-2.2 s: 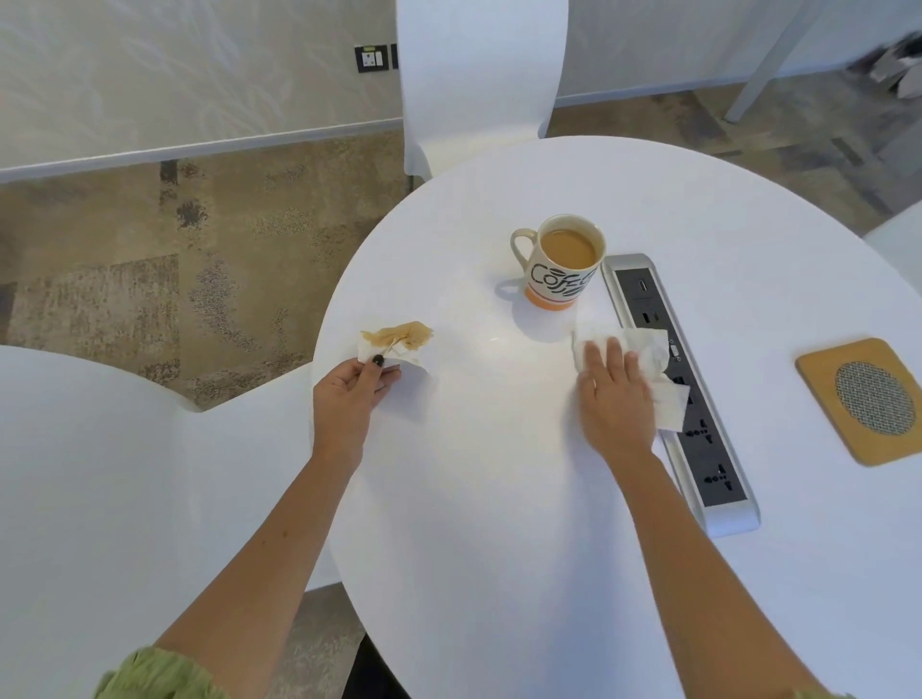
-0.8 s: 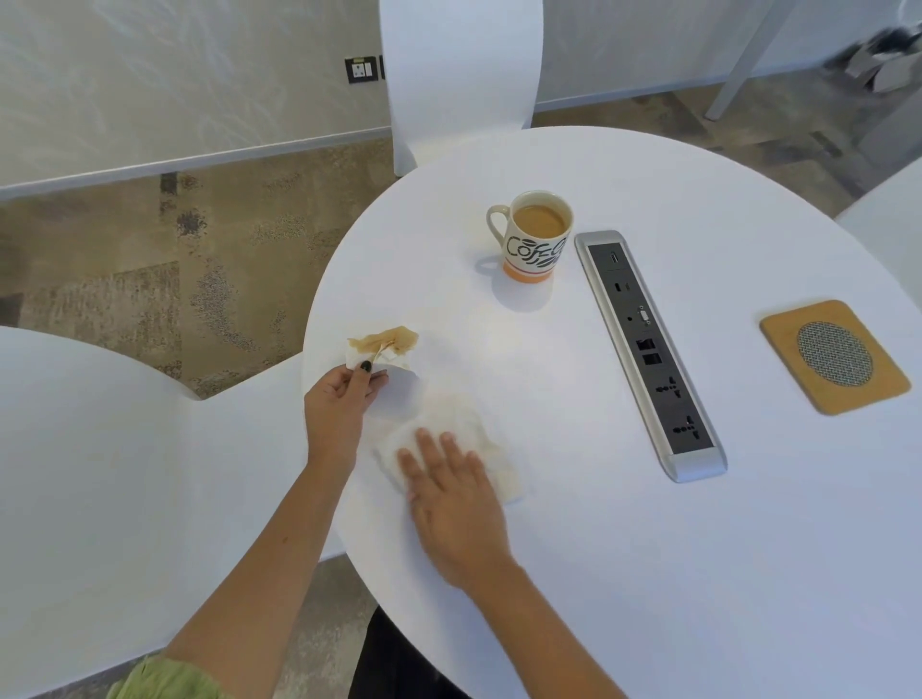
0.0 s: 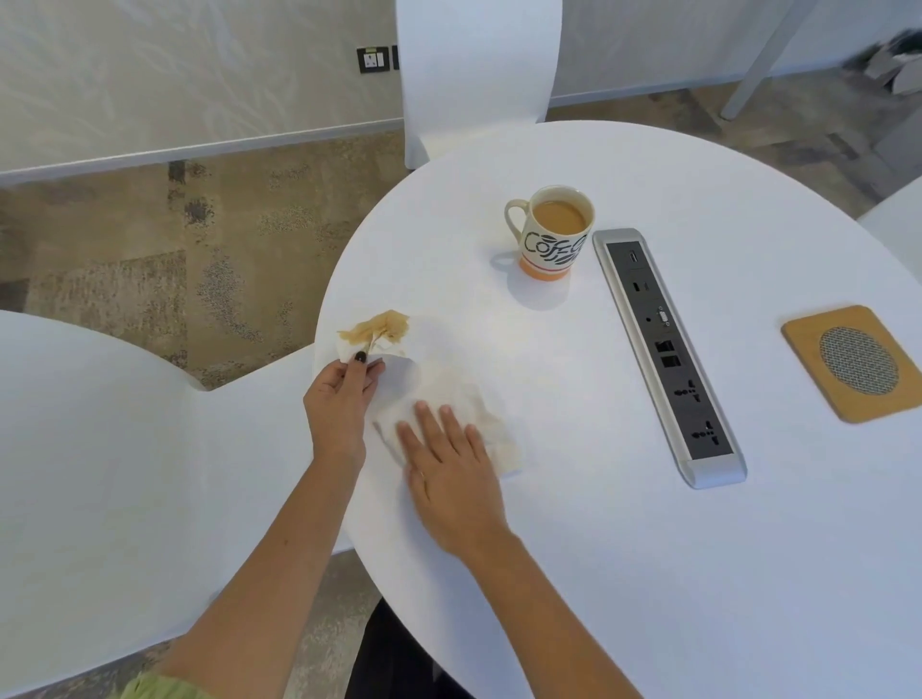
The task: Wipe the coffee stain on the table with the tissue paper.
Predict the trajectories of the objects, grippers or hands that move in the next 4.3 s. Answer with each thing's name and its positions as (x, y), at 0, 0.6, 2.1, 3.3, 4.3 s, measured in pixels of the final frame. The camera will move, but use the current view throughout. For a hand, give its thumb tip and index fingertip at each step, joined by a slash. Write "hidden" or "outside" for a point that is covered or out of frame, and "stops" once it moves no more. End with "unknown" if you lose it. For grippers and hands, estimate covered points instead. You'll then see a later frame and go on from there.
coffee-stained tissue: (373, 333) (371, 332) (437, 318) hidden hidden
white tissue paper: (449, 424) (542, 327) (552, 412) (623, 401) (664, 504)
left hand: (360, 359)/(367, 372) (358, 359)/(368, 358) (410, 344)/(426, 351) (534, 427)/(577, 389) (671, 496)/(674, 479)
right hand: (417, 460)/(406, 427) (507, 333)/(510, 302) (609, 394)/(568, 374) (620, 407)/(622, 356) (679, 486)/(712, 451)

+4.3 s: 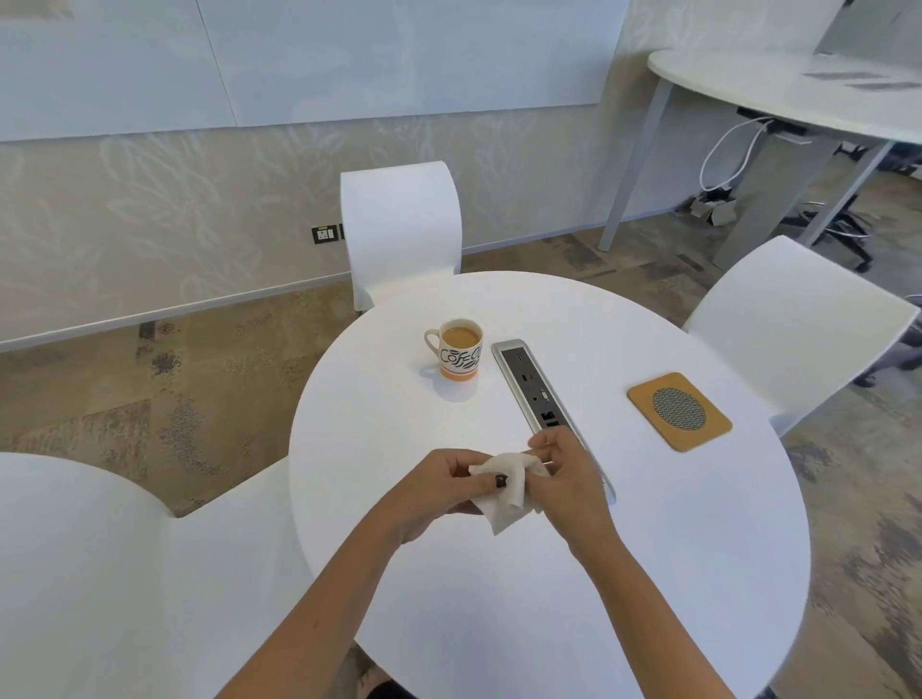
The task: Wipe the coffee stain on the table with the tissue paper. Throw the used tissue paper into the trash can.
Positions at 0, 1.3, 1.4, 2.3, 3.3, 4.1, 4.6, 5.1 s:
white tissue paper: (507, 486) (563, 426) (570, 426) (828, 610) outside hidden hidden hidden
left hand: (507, 478)/(514, 473) (563, 441)/(564, 424) (564, 439)/(575, 423) (800, 581)/(820, 608) (773, 602)/(758, 567) (773, 600)/(761, 565) (776, 602)/(747, 577) (680, 522)/(655, 526)
right hand: (513, 474)/(524, 450) (585, 442)/(570, 433) (577, 437)/(568, 435) (814, 611)/(824, 595) outside outside (897, 681)/(891, 663) (781, 532)/(763, 522)

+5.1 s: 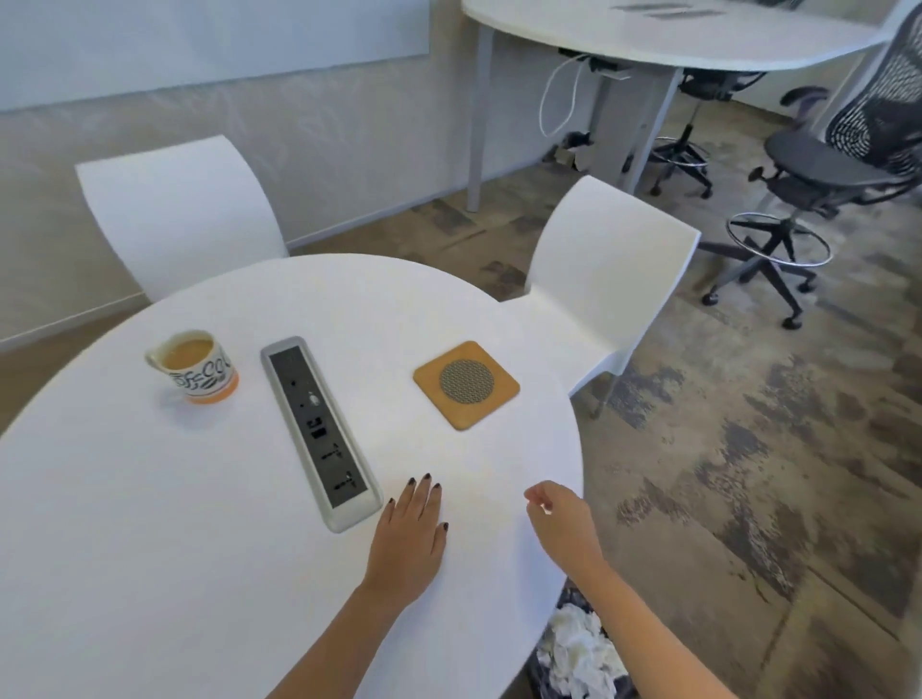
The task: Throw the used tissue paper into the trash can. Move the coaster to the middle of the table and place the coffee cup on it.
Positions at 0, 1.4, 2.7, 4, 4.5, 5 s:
square wooden coaster with mesh center: (465, 383) (439, 394) (200, 484) (213, 489) stops
white and orange coffee mug: (199, 368) (199, 368) (199, 368) (194, 362) (188, 364) (173, 424)
left hand: (435, 519)/(428, 523) (395, 448)/(377, 422) (141, 550)/(129, 555) (141, 371)/(167, 360) (125, 377)/(152, 369) (115, 430)/(138, 428)
right hand: (536, 503)/(525, 494) (483, 407)/(478, 401) (256, 491)/(236, 484) (162, 388)/(199, 334) (156, 385)/(190, 338) (133, 452)/(170, 392)

